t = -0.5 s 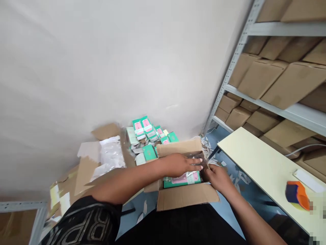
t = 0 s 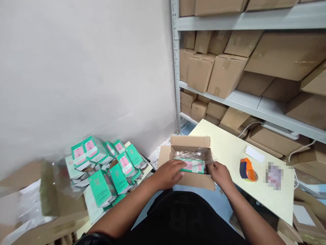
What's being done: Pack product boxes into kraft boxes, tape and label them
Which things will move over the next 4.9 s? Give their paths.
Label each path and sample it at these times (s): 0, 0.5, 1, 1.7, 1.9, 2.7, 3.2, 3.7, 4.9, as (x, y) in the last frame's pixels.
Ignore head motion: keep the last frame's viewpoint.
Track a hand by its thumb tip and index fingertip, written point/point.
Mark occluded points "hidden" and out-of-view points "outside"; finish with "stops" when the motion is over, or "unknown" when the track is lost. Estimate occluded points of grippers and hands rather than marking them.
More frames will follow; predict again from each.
kraft cardboard shipping box: (188, 162) (199, 151) (214, 146) (213, 145) (214, 145) (216, 141) (214, 142) (216, 144) (217, 145)
clear plastic air cushion: (187, 162) (204, 150) (215, 140) (215, 140) (215, 140) (215, 140) hidden hidden hidden
orange and blue tape dispenser: (248, 169) (248, 169) (248, 169) (248, 169) (248, 169) (248, 169) (248, 169) (244, 167) (224, 134)
left hand: (184, 174)/(189, 166) (199, 152)/(204, 154) (202, 128)/(205, 122) (207, 129)/(207, 126) (207, 130)/(207, 127) (204, 131)/(209, 131) (216, 122)/(217, 121) (212, 136)/(215, 138) (214, 123)/(214, 125)
right hand: (211, 165)/(210, 171) (220, 153)/(218, 156) (229, 150)/(227, 153) (241, 147)/(237, 148) (246, 144)/(240, 146) (229, 146)/(229, 142) (228, 143)/(232, 139) (240, 164)/(245, 166) (225, 123)/(230, 132)

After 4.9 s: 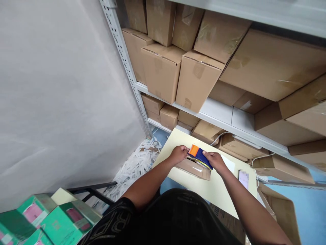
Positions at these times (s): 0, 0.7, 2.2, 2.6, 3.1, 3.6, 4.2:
orange and blue tape dispenser: (200, 156) (194, 165) (189, 168) stops
left hand: (189, 150)/(189, 152) (172, 145)/(174, 146) (170, 145)/(170, 147) (169, 146)/(170, 147) stops
right hand: (202, 152)/(209, 161) (199, 160)/(203, 163) (193, 178)/(191, 172) (194, 176)/(190, 171) (194, 176)/(191, 171) (194, 177)/(193, 172) (193, 178)/(192, 175)

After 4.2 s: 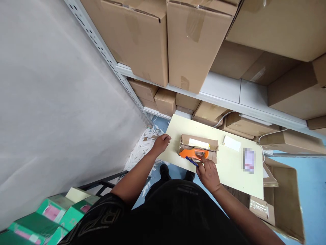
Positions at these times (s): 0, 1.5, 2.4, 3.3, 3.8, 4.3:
orange and blue tape dispenser: (193, 156) (196, 150) (198, 146) (245, 158) (225, 164) (225, 162)
left hand: (169, 138)/(170, 140) (173, 141)/(174, 143) (187, 151)/(189, 136) stops
right hand: (199, 166)/(198, 164) (197, 151)/(203, 154) (198, 147)/(205, 151) (244, 157)/(252, 162) (221, 154)/(221, 160) unknown

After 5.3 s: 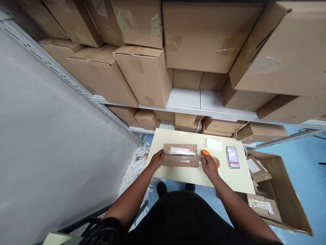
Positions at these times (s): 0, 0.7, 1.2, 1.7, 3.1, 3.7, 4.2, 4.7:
kraft cardboard shipping box: (180, 155) (180, 160) (181, 160) (181, 162) (184, 159) (184, 159) (178, 158) (180, 160)
orange and blue tape dispenser: (210, 159) (210, 159) (210, 159) (210, 159) (222, 181) (210, 196) (202, 184) (195, 173)
left hand: (165, 151)/(167, 150) (164, 160)/(165, 160) (168, 154)/(170, 149) (168, 156)/(169, 152) (219, 169)/(217, 174) (204, 169)/(206, 169) (201, 160)/(201, 159) (166, 179)/(168, 162)
right hand: (201, 156)/(200, 158) (198, 163)/(195, 166) (197, 151)/(194, 155) (196, 157)/(194, 158) (229, 183)/(229, 189) (215, 188)/(211, 199) unknown

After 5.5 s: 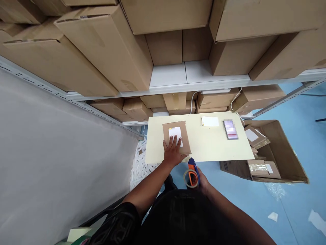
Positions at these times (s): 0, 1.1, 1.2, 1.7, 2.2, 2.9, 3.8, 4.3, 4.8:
kraft cardboard shipping box: (176, 138) (175, 143) (172, 144) (172, 141) (166, 147) stops
orange and blue tape dispenser: hidden (190, 156) (190, 148) (193, 172) (190, 147) hidden (197, 168) (207, 140) (205, 136)
left hand: (188, 155)/(182, 138) (188, 159)/(181, 142) (181, 167)/(181, 147) (185, 157)/(180, 140) (179, 165)/(179, 146) (181, 155)/(179, 140) (182, 155)/(178, 140) (163, 159)/(158, 151) (154, 163)/(148, 153)

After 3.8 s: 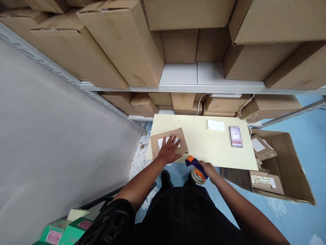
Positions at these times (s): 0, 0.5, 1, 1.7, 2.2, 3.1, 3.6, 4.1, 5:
orange and blue tape dispenser: (197, 170) (209, 143) (209, 139) (191, 73) (194, 73) stops
left hand: (182, 155)/(180, 140) (163, 157)/(160, 148) (154, 159)/(149, 149) (157, 166)/(154, 152) (156, 157)/(154, 148) (156, 148)/(157, 140) (155, 145)/(155, 137) (193, 136)/(194, 134) (214, 130)/(213, 126)
right hand: (198, 160)/(199, 168) (209, 150)/(210, 148) (209, 144)/(210, 146) (188, 75)/(196, 72) (187, 146)/(183, 148) (186, 143)/(188, 139) (188, 141)/(189, 140) (204, 151)/(202, 155) (223, 145)/(219, 148)

